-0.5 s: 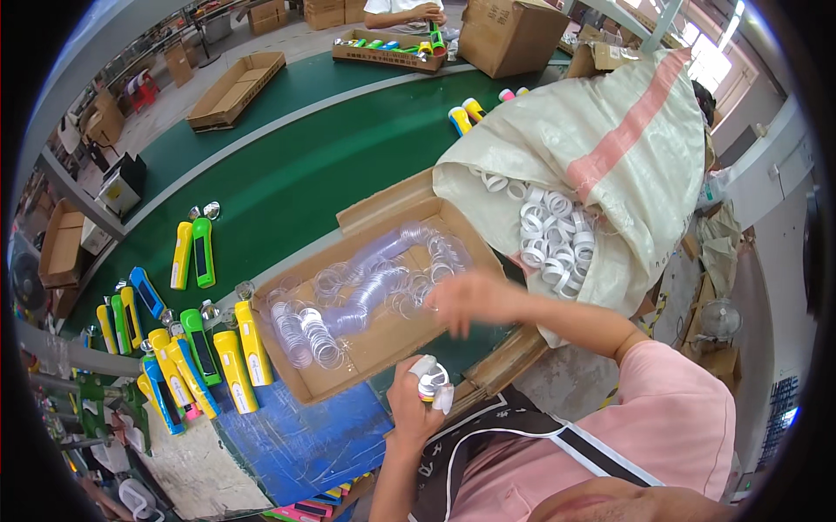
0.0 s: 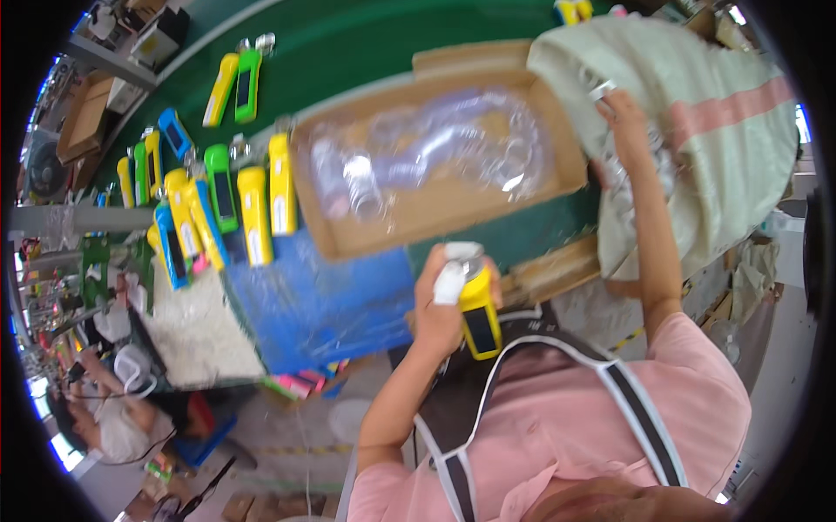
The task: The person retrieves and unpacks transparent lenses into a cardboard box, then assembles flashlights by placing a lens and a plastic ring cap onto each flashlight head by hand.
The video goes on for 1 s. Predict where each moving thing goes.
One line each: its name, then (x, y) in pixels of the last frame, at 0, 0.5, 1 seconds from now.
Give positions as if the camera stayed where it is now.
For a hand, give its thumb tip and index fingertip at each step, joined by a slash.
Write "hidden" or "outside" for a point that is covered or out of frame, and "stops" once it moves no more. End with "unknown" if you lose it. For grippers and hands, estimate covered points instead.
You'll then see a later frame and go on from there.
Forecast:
yellow flashlight: (475, 308) (477, 335) (485, 333)
white plastic ring cap: (602, 90) (485, 287) (482, 283)
left hand: (460, 264)/(474, 253) (450, 292)/(477, 286) (455, 285)/(475, 276)
right hand: (600, 99)/(592, 94) (501, 304)/(483, 288) (501, 301)/(490, 292)

